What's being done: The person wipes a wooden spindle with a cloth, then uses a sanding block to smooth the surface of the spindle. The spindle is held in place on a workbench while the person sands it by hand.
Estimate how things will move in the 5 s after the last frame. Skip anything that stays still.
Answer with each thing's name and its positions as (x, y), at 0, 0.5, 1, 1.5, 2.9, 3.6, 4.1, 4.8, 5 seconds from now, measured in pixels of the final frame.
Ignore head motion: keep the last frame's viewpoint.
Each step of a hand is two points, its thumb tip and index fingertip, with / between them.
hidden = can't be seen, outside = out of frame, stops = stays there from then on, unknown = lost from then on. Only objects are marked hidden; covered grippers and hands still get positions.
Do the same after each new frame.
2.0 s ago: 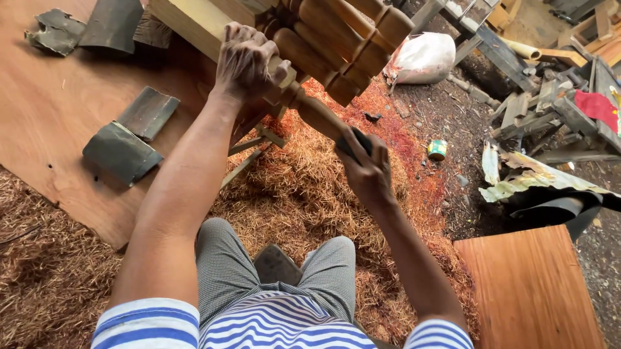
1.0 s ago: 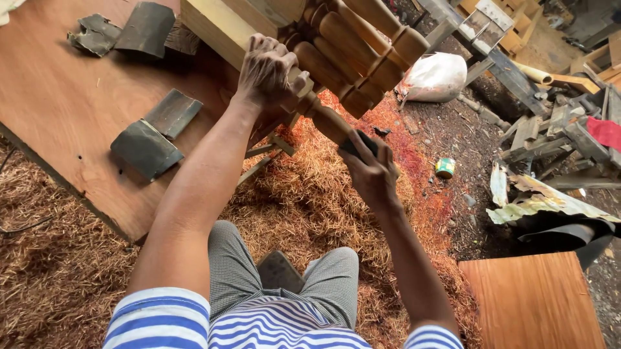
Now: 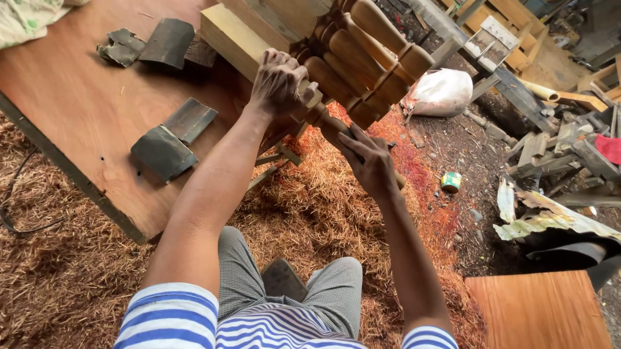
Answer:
small dark sanding block: (355, 142) (364, 149) (369, 156) (362, 154) (331, 138) (332, 141) (329, 140) (328, 138) (338, 147)
right hand: (341, 152)/(339, 139) (352, 162)/(347, 142) (350, 167)/(352, 138) (352, 164)/(351, 141) (328, 154)/(326, 135) (322, 150)/(324, 138) (320, 146)/(322, 137) (318, 144)/(321, 134) (328, 153)/(330, 141)

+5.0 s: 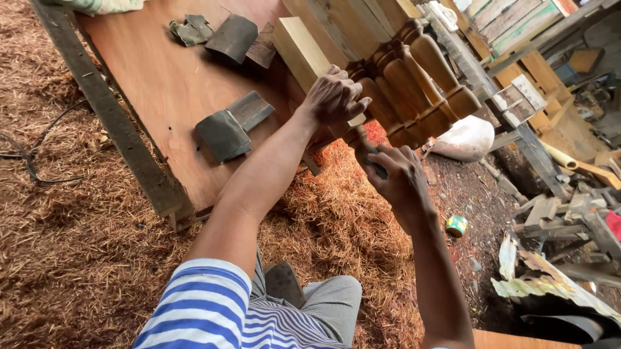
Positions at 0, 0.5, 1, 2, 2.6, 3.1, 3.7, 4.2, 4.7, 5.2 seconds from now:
small dark sanding block: (377, 167) (367, 158) (380, 160) (383, 145) (381, 148) (382, 183) (371, 172) (366, 158) (409, 213) (400, 196)
right hand: (367, 170)/(371, 159) (360, 161)/(364, 153) (366, 164)/(370, 154) (373, 151)/(373, 143) (372, 153)/(373, 146) (372, 186)/(378, 177) (358, 180)/(365, 171) (355, 166)/(363, 158) (398, 220)/(403, 213) (388, 203)/(394, 194)

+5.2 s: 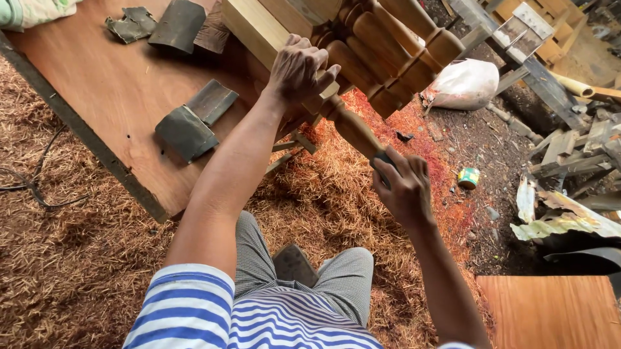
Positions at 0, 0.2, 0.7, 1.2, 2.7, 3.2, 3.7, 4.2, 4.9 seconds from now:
small dark sanding block: (385, 165) (397, 180) (361, 128) (422, 186) (383, 149) (393, 156) (367, 136) (366, 140) (354, 133)
right hand: (375, 174)/(379, 164) (385, 184)/(392, 173) (352, 136)/(359, 116) (410, 194)/(409, 175) (376, 158)/(383, 133) (379, 168)/(379, 148) (357, 132)/(366, 133) (352, 140)/(359, 139) (339, 139)/(349, 138)

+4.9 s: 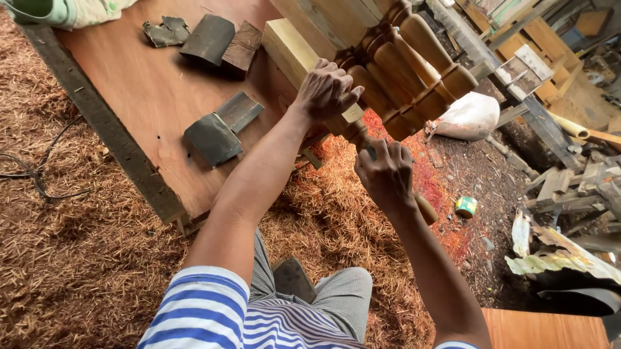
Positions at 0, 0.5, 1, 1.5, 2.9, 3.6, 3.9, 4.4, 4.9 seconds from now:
small dark sanding block: (373, 154) (377, 165) (379, 153) (413, 194) (426, 212) (427, 209) (443, 228) (446, 222) (429, 208)
right hand: (357, 158)/(367, 158) (361, 171)/(369, 166) (365, 159)/(370, 152) (398, 188)/(402, 181) (409, 220)/(421, 199) (417, 201)/(421, 202) (432, 217)/(434, 220) (437, 210)/(435, 211) (429, 200)/(426, 199)

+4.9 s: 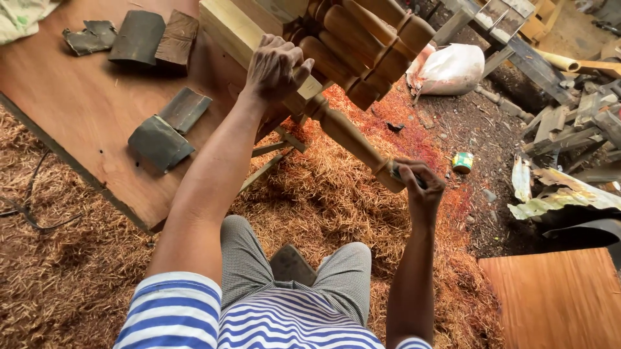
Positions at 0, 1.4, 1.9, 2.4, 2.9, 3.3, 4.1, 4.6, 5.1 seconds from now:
small dark sanding block: (408, 175) (410, 199) (403, 211) (391, 213) (388, 205) (384, 195) (409, 173) (395, 190) (391, 174)
left hand: (310, 60)/(294, 68) (312, 61)/(298, 66) (311, 62)/(298, 66) (309, 61)/(298, 65) (309, 61)/(298, 66) (308, 63)/(299, 68) (316, 69)/(296, 71) stops
right hand: (406, 167)/(402, 167) (420, 192)/(411, 195) (418, 204)/(412, 206) (407, 198)/(387, 192) (397, 190)/(375, 181) (390, 189)/(382, 181) (401, 164)/(412, 153) (385, 189)/(386, 177) (376, 173)/(379, 161)

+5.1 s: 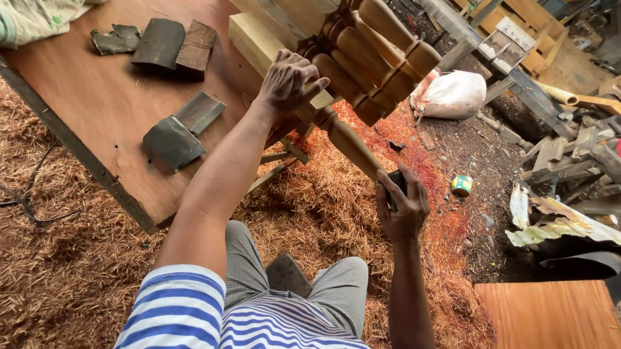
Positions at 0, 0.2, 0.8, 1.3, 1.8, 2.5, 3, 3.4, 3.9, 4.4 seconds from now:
turned wooden spindle with pale square end: (314, 107) (314, 107) (314, 106) (308, 107) (314, 103) (303, 101) stops
small dark sanding block: (396, 187) (394, 200) (398, 188) (407, 192) (398, 187) (398, 198) (397, 192) (401, 189) (402, 186) (408, 196)
left hand: (327, 82)/(310, 80) (326, 82)/(310, 81) (327, 83)/(309, 82) (326, 74)/(302, 84) (333, 84)/(312, 80) (318, 71)/(301, 76) stops
right hand: (381, 185)/(384, 174) (379, 201)/(380, 191) (386, 178)/(394, 167) (398, 175)/(400, 168) (401, 163)/(387, 172) (403, 189)/(400, 182) (390, 187)/(395, 179) (392, 183)/(393, 179) (391, 179)/(390, 177) (398, 187)/(398, 186)

